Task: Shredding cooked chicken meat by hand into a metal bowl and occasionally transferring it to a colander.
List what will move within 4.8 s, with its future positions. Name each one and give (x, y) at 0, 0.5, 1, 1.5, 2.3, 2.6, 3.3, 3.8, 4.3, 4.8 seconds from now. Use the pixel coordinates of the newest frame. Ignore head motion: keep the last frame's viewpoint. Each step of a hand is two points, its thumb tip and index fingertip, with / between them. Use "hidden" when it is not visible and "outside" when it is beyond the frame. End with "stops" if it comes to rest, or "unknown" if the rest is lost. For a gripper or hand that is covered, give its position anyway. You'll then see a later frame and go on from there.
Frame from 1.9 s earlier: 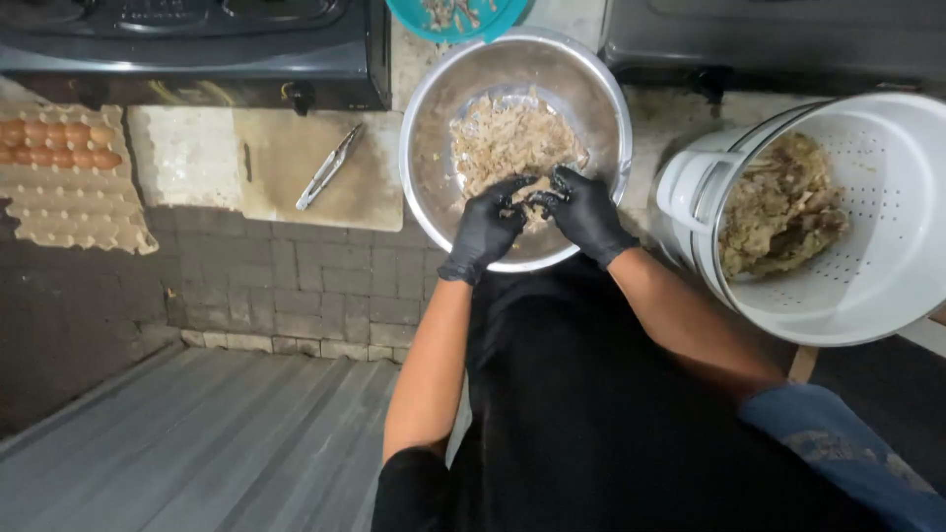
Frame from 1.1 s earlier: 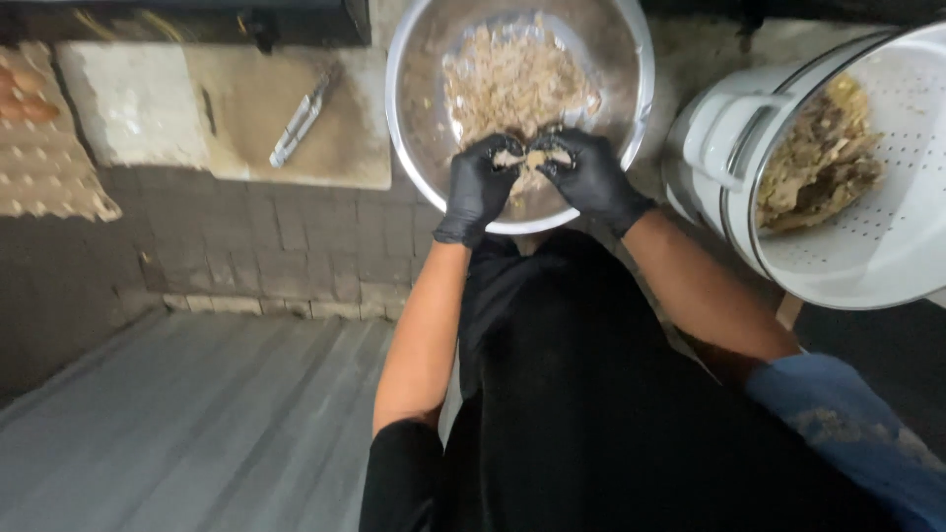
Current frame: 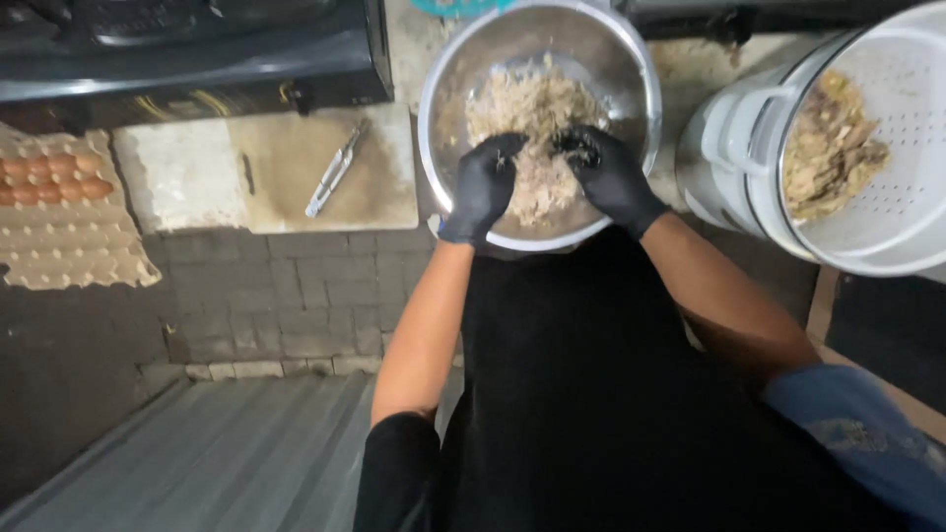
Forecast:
cooked chicken piece: hidden hidden hidden hidden hidden hidden (861, 118) (759, 132) (543, 149) (539, 132)
left hand: (508, 160)/(525, 140) (524, 169)/(522, 152) (509, 172)/(509, 153) (512, 157)/(509, 160) (506, 165)/(506, 165) (511, 167)/(508, 167) (507, 171)/(506, 168) (567, 181)/(572, 133) (537, 166)/(533, 149) (540, 145)/(545, 130)
right hand: (570, 156)/(564, 133) (569, 164)/(566, 142) (606, 188)/(614, 154) (739, 178)/(757, 122) (763, 194)/(776, 145) (746, 172)/(753, 123) (822, 158)/(833, 105) (784, 145)/(781, 107) (546, 154)/(541, 126) (535, 125)/(535, 111)

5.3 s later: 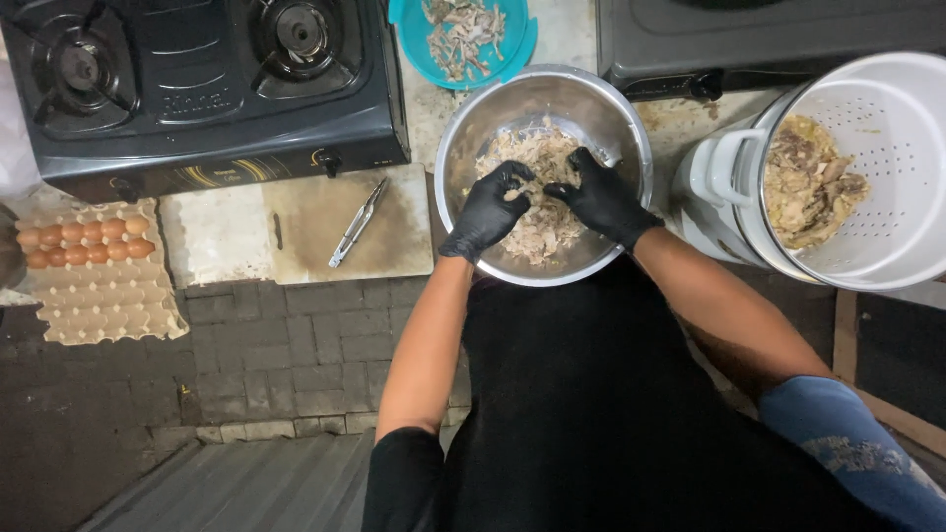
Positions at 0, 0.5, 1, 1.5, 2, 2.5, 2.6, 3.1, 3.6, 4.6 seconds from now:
cooked chicken piece: (538, 185) (544, 185) (544, 185) (560, 202) (580, 186) hidden hidden hidden hidden hidden
left hand: (533, 196)/(535, 178) (535, 199)/(531, 201) (513, 197)/(517, 179) (537, 214)/(538, 202) (516, 233)/(504, 203) (497, 221)/(497, 168) (500, 213)/(503, 179) (564, 228)/(579, 205) (527, 218)/(543, 198) (676, 213)/(695, 187)
right hand: (545, 183)/(565, 163) (551, 177)/(570, 193) (577, 208)/(579, 178) (573, 213)/(572, 192) (589, 199)/(592, 170) (592, 206)/(591, 168) (599, 204)/(604, 170) (845, 168)/(853, 141) (721, 211)/(733, 153) outside

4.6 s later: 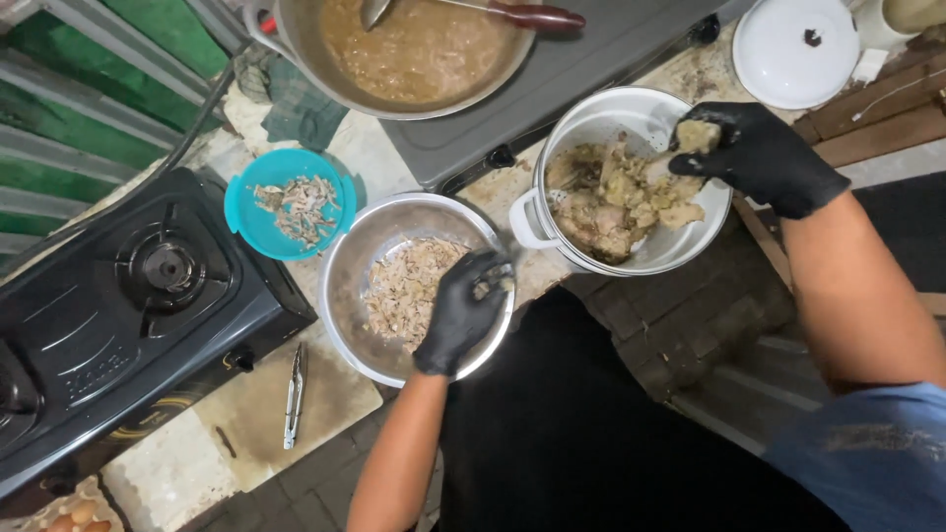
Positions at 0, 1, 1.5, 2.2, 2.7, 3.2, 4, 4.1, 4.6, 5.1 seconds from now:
large cooked chicken chunk: (680, 166) (431, 301) (427, 303) (425, 294) (425, 299) (420, 303) (404, 297) (413, 293) (439, 300) (428, 302)
left hand: (506, 279)/(507, 254) (429, 313)/(419, 298) (435, 313)/(404, 279) (433, 320)/(391, 302) (442, 312)/(424, 300) (430, 320)/(413, 307) (392, 323)/(365, 306) (413, 320)/(388, 298) (437, 317)/(425, 288) (427, 320)/(417, 302)
right hand: (671, 166)/(674, 137) (438, 318)/(435, 281) (429, 325)/(415, 290) (432, 286)/(431, 260) (440, 302)/(433, 279) (439, 320)/(440, 302) (431, 281)/(429, 265) (437, 303)/(425, 282) (436, 303)/(424, 301) (422, 303)/(427, 280)

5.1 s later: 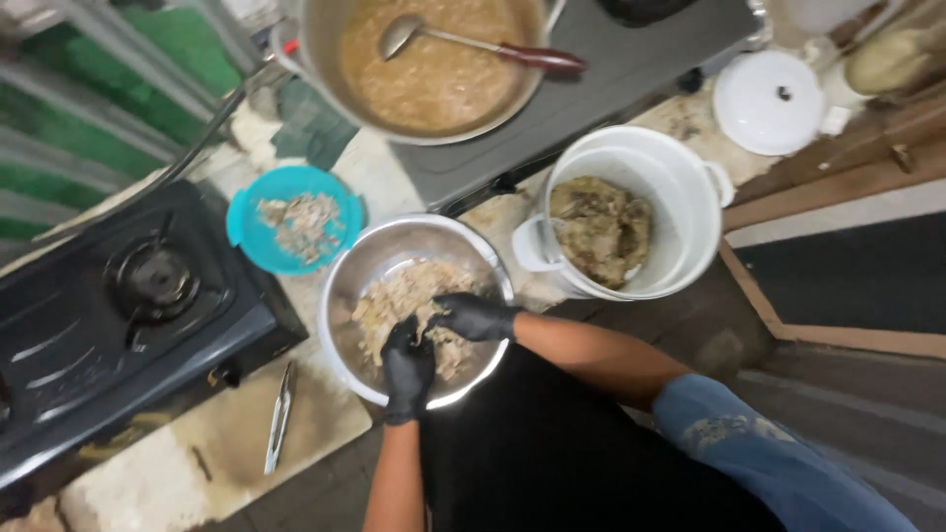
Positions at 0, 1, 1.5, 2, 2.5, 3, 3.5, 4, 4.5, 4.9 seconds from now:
large cooked chicken chunk: (426, 318) (423, 322) (421, 317) (414, 311) (423, 309) (433, 316) (436, 325) (441, 326) (447, 325) (434, 318)
left hand: (424, 336)/(415, 318) (412, 327)/(413, 317) (413, 326)/(409, 312) (403, 321)/(394, 312) (397, 327)/(397, 313) (430, 332)/(414, 305) (429, 335)/(426, 322) (428, 330)/(423, 320) (431, 328)/(425, 323) (416, 328)/(413, 321)
right hand: (421, 319)/(425, 297) (419, 333)/(412, 312) (421, 323)/(418, 308) (434, 310)/(426, 301) (444, 312)/(419, 290) (427, 325)/(428, 311) (433, 333)/(429, 311) (436, 337)/(433, 318) (437, 336)/(434, 324) (430, 337)/(424, 316)

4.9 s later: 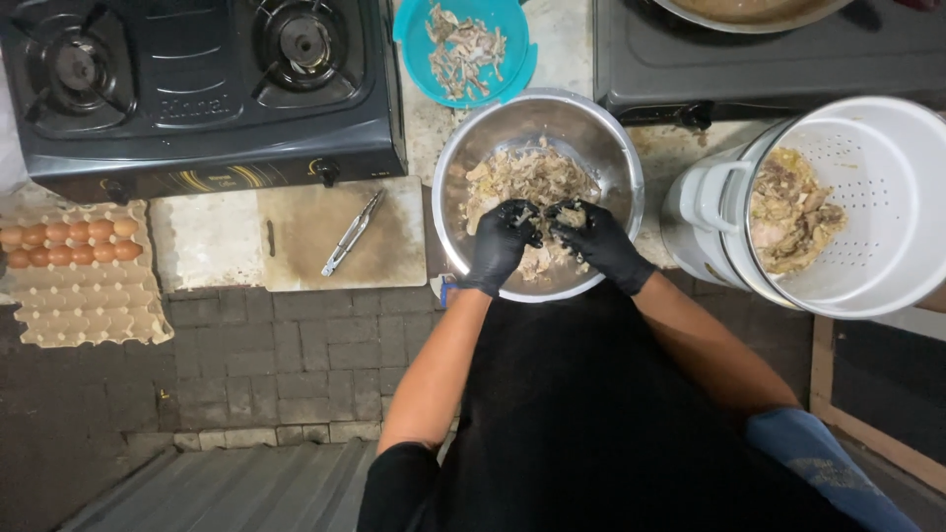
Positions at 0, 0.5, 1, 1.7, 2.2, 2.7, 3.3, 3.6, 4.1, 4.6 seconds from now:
large cooked chicken chunk: (560, 217) (565, 214) (561, 216) (564, 217) (563, 217) (568, 219) (576, 228) (577, 232) (554, 221) (545, 217)
small chicken bone scrap: hidden hidden hidden hidden hidden hidden (495, 206) (476, 92) hidden hidden
left hand: (535, 217)/(535, 209) (544, 226)/(547, 202) (527, 220)/(534, 202) (540, 229)/(543, 222) (539, 226)/(549, 202) (535, 225)/(541, 221) (498, 209)/(509, 196) (464, 117)/(469, 67) (546, 228)/(556, 209) (525, 224)/(537, 207)
right hand: (549, 233)/(552, 210) (548, 216)/(557, 213) (554, 222)/(559, 193) (556, 221)/(560, 194) (548, 224)/(552, 202) (549, 240)/(558, 214) (561, 238)/(563, 209) (560, 243)/(554, 211) (566, 211)/(554, 213) (550, 217)/(552, 212)

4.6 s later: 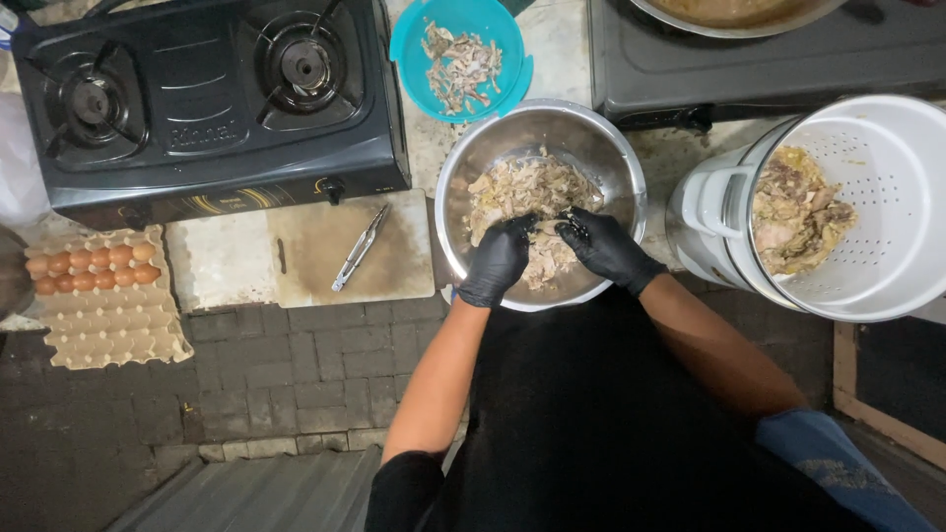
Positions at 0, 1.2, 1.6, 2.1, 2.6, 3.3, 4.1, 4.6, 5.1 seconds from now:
large cooked chicken chunk: (548, 226) (553, 238) (553, 235) (592, 240) (563, 223) (545, 237) (544, 248) hidden hidden
left hand: (528, 234)/(540, 216) (549, 247)/(561, 227) (536, 241)/(535, 223) (518, 247)/(524, 230) (556, 235)/(557, 209) (538, 237)/(541, 229) (543, 260)/(540, 249) (511, 234)/(511, 228) (535, 219)/(540, 209)
right hand: (552, 227)/(555, 221) (553, 236)/(559, 240) (560, 233)/(565, 236) (582, 223)/(581, 213) (561, 225)/(565, 207) (554, 253)/(553, 232) (558, 260)/(554, 256) (563, 243)/(557, 232) (582, 222)/(582, 202)

